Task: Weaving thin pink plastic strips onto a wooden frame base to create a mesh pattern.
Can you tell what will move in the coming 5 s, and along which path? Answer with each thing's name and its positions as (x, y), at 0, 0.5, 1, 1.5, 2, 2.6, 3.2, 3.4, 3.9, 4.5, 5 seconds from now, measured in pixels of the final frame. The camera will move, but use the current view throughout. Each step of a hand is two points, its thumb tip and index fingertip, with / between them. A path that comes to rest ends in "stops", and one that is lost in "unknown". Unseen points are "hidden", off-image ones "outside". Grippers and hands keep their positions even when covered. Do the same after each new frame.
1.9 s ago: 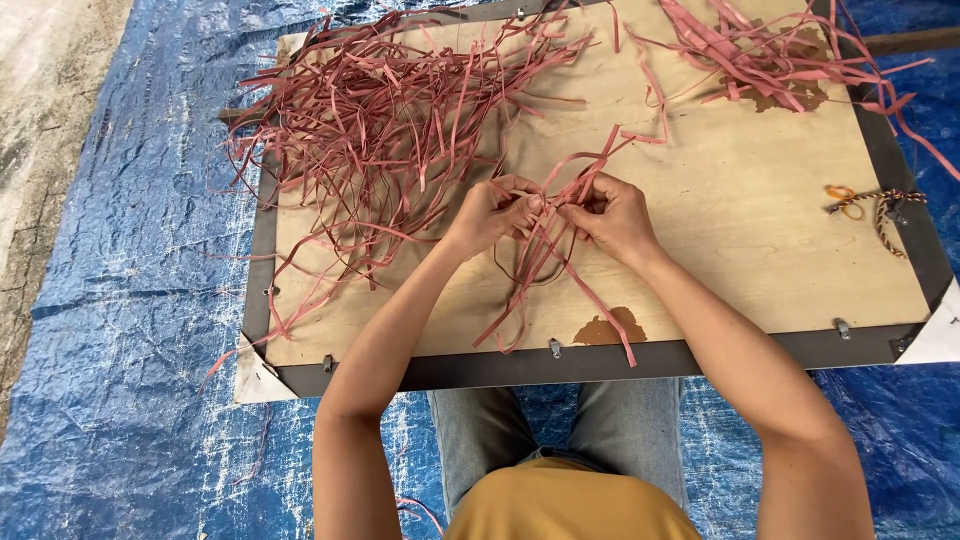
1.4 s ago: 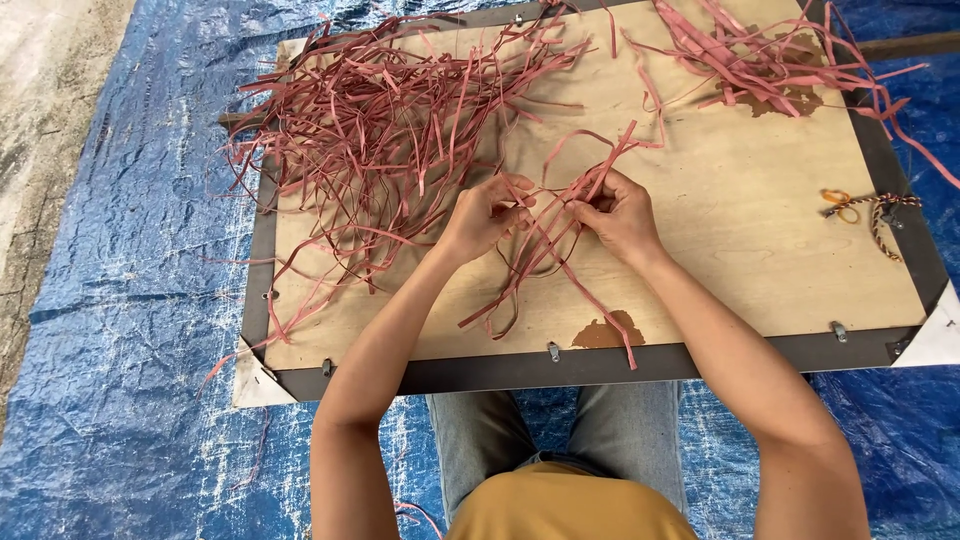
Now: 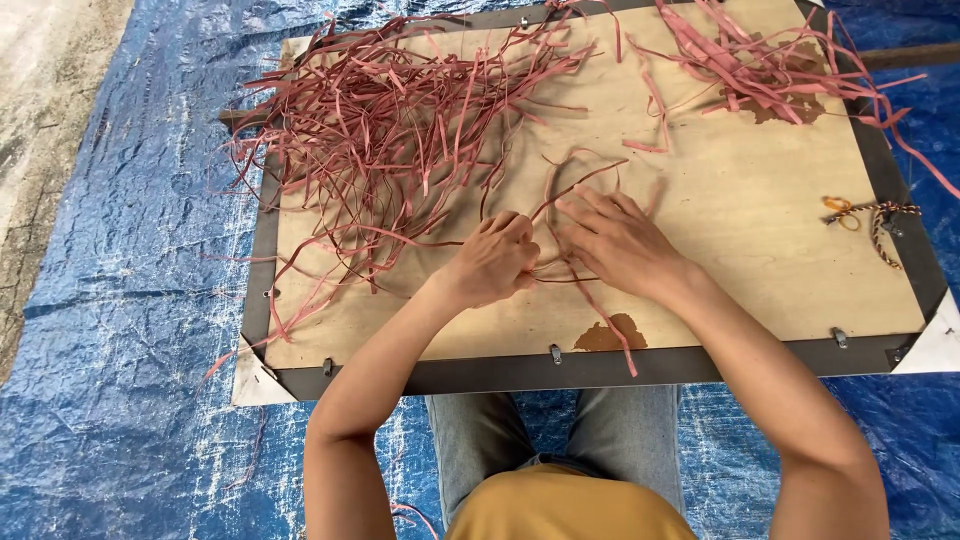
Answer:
wide pink plastic strip: (576, 279) (576, 279) (576, 279) (576, 279) (576, 279) (581, 264) (604, 236) (604, 238) (601, 246) (599, 237) (599, 255)
thin wavy pink plastic strip: hidden hidden hidden hidden hidden hidden hidden hidden hidden (593, 246) (563, 267)
bunch of loose pink plastic strips: (570, 240) (589, 234) (599, 227) (631, 240) (619, 253) (610, 239) (623, 207) (626, 210) (633, 213) (695, 160) (702, 174)
left hand: (532, 283)/(520, 269) (527, 275)/(525, 260) (510, 239)/(516, 253) (504, 230)/(523, 244) (548, 218)/(545, 228) (534, 291)/(528, 272) (522, 258)/(522, 256) (526, 232)/(526, 234) (579, 253)/(582, 248) (581, 268)/(586, 258) (540, 268)/(537, 247)
right hand: (574, 248)/(565, 239) (579, 206)/(570, 201) (683, 167)/(682, 167) (696, 188)/(701, 185) (614, 221)/(611, 210) (585, 250)/(594, 251) (626, 218)/(625, 218) (627, 222)/(623, 207) (605, 221)/(601, 193) (722, 157)/(723, 133) (674, 183)/(676, 164)

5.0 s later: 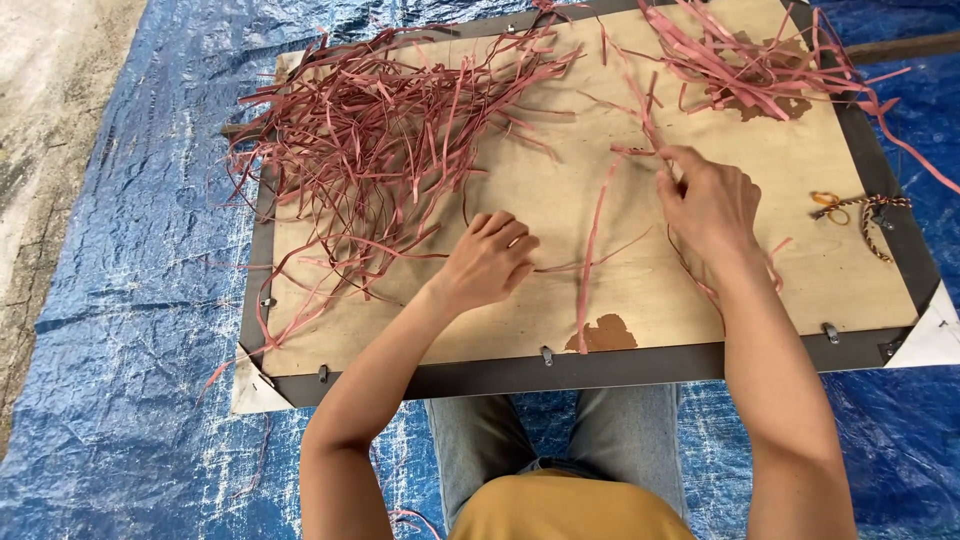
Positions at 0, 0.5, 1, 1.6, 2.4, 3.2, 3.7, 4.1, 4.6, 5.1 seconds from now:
wide pink plastic strip: (588, 255) (572, 256) (540, 248) (548, 252) (545, 264) (564, 276) (564, 278) (564, 278) (564, 278) (547, 261)
thin wavy pink plastic strip: (552, 268) (542, 266) (542, 233) (555, 233) (560, 240) stops
left hand: (530, 269)/(526, 249) (513, 254)/(503, 258) (533, 228)/(523, 245) (540, 276)/(543, 253) (544, 288)/(546, 257) (497, 233)/(502, 231) (450, 225)/(465, 194) (458, 218)/(454, 212) (464, 203)/(459, 222) (542, 270)/(540, 266)
right hand: (660, 181)/(661, 162) (590, 239)/(579, 243) (551, 242)/(554, 246) (575, 242)/(566, 227) (601, 228)/(597, 207) (575, 290)/(563, 260) (572, 299)/(563, 263) (574, 301)/(561, 266) (572, 297)/(559, 259) (556, 294)/(548, 240)

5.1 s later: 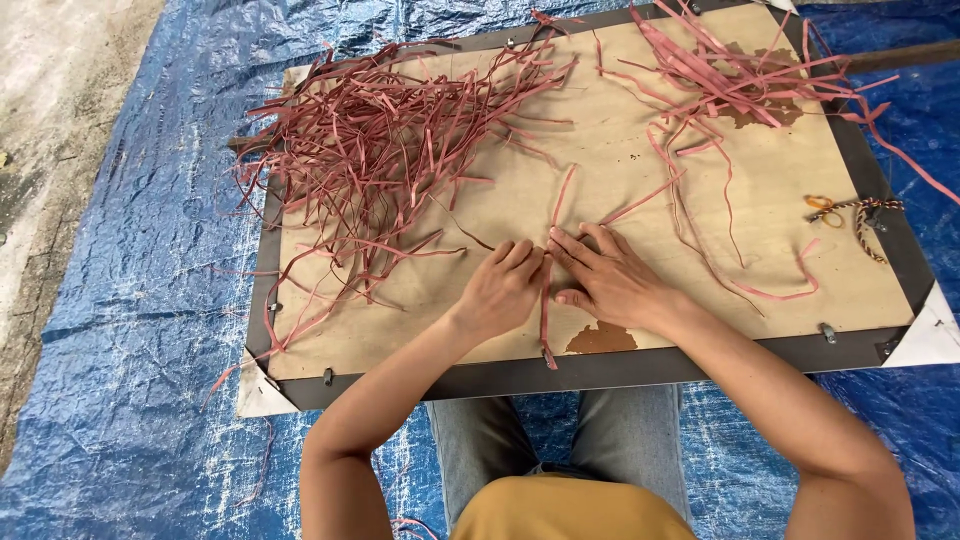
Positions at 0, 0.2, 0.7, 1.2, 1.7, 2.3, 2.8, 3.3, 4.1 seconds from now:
narrow pink plastic strip: hidden hidden hidden (753, 151) (804, 132) (897, 88) (591, 233) (572, 246) (573, 249)
left hand: (542, 273)/(541, 269) (550, 287)/(550, 260) (556, 286)/(550, 258) (572, 302)/(550, 263) (572, 301)/(552, 264) (573, 301)/(552, 259) (567, 304)/(555, 262) stops
right hand: (557, 297)/(549, 244) (556, 298)/(553, 250) (685, 192)/(690, 181) (778, 167)/(756, 167) (816, 158)/(803, 144) (880, 97)/(920, 31) (609, 251)/(576, 231) (579, 260)/(572, 258) (582, 258)/(585, 259)

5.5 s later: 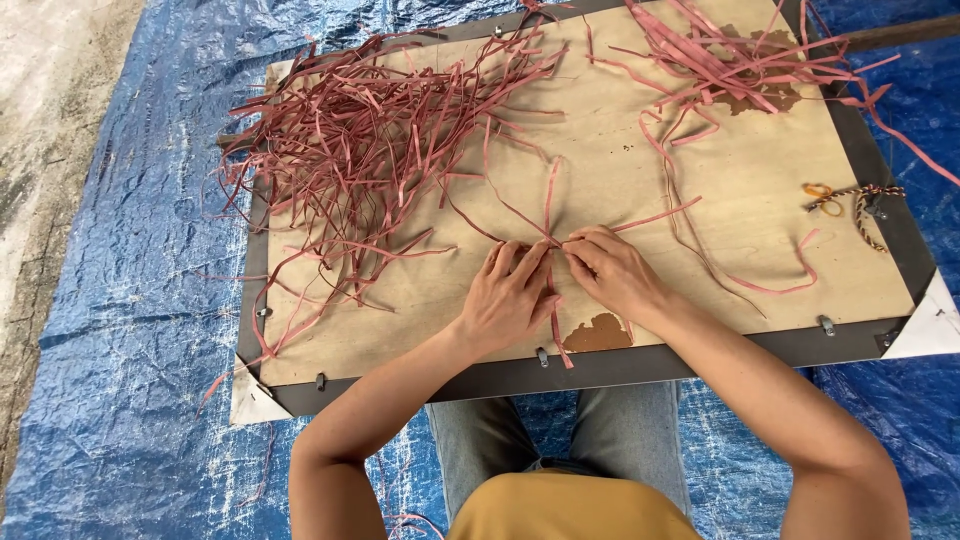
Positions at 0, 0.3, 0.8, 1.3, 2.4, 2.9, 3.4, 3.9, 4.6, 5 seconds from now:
bunch of loose pink plastic strips: (674, 180) (674, 180) (674, 180) (676, 184) (774, 79) (734, 126) stops
narrow pink plastic strip: (559, 245) (560, 243) (593, 191) (625, 141) hidden hidden hidden hidden hidden hidden
narrow pink plastic strip: hidden hidden hidden hidden hidden (760, 74) (570, 218) (560, 221) (554, 230) (553, 233)
right hand: (570, 256)/(566, 255) (572, 250)/(568, 249) (775, 146)/(744, 124) (664, 221)/(682, 185) (782, 70)/(787, 37) (761, 84)/(744, 49) (576, 222)/(568, 217) (566, 226)/(559, 220) (570, 242)/(559, 238) (574, 249)/(562, 244)

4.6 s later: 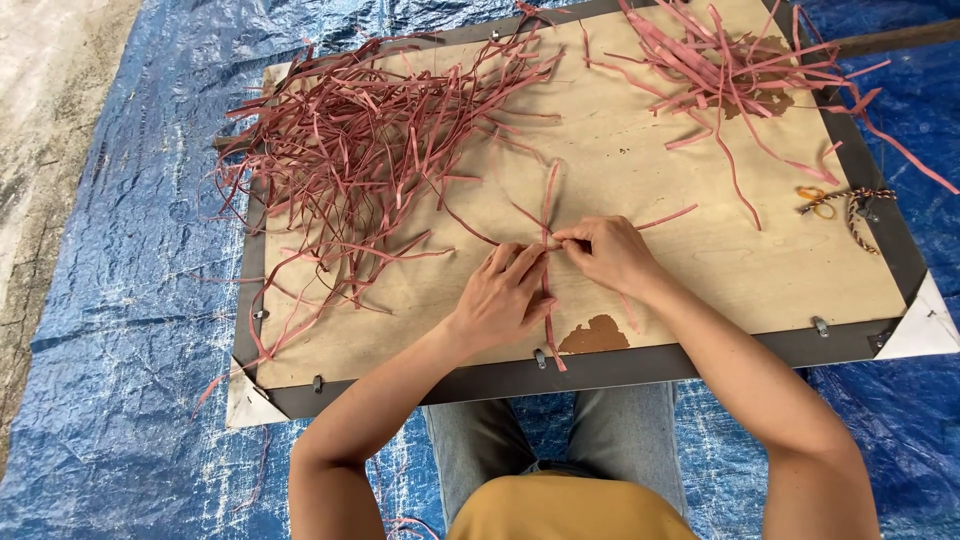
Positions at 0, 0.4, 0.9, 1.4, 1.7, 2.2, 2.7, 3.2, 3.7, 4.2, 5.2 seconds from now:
left hand: (549, 302)/(543, 259) (547, 293)/(540, 265) (548, 296)/(547, 253) (549, 298)/(540, 254) (546, 298)/(536, 257) (544, 303)/(536, 257) (544, 300)/(534, 260) (544, 302)/(536, 259) (546, 304)/(540, 239) (542, 305)/(540, 258) (544, 305)/(521, 257)

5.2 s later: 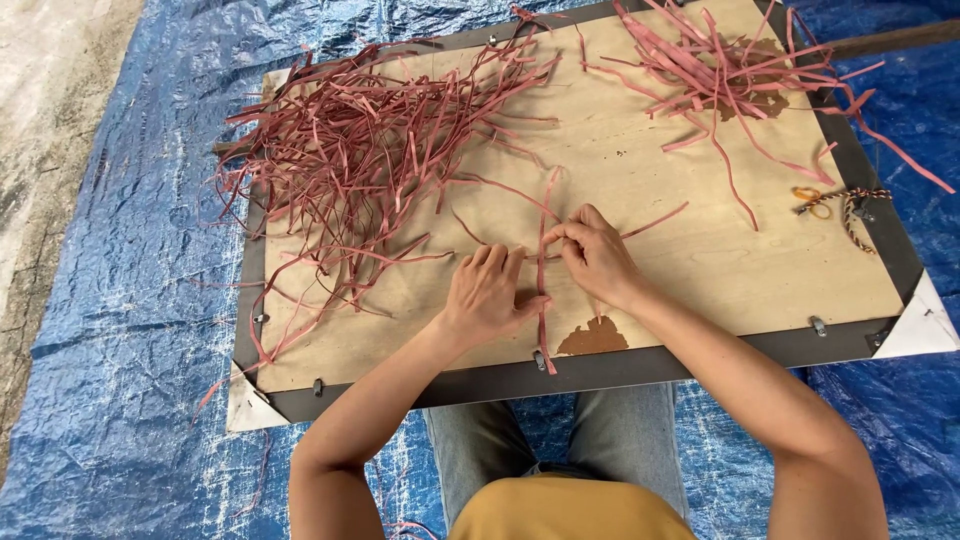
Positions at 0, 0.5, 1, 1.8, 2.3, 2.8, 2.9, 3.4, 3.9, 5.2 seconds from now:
wide pink plastic strip: (540, 268) (538, 268) (536, 260) (536, 250) (524, 241) (529, 241) (530, 243) stops
thin wavy pink plastic strip: (550, 258) (546, 259) (545, 255) (541, 248) (533, 243) (535, 250) (534, 251) (533, 255) stops
narrow pink plastic strip: (558, 222) (558, 228) (555, 233) (553, 219) (568, 211) (609, 185) (584, 196) (559, 227) (550, 228) (527, 235)
left hand: (543, 306)/(520, 258) (540, 289)/(525, 260) (521, 245)/(517, 255) (533, 251)/(533, 249) (524, 240)/(521, 241) (532, 247)/(528, 251) (533, 249)/(529, 254) (535, 254)/(533, 245) (531, 249)/(531, 242) (534, 255)/(534, 236)
right hand: (566, 246)/(550, 242) (547, 259)/(549, 254) (542, 262)/(545, 254) (548, 249)/(540, 245) (572, 227)/(553, 213) (608, 194)/(607, 182) (585, 208)/(580, 200) (555, 227)/(549, 227) (559, 231)/(549, 233) (522, 241)/(538, 245)

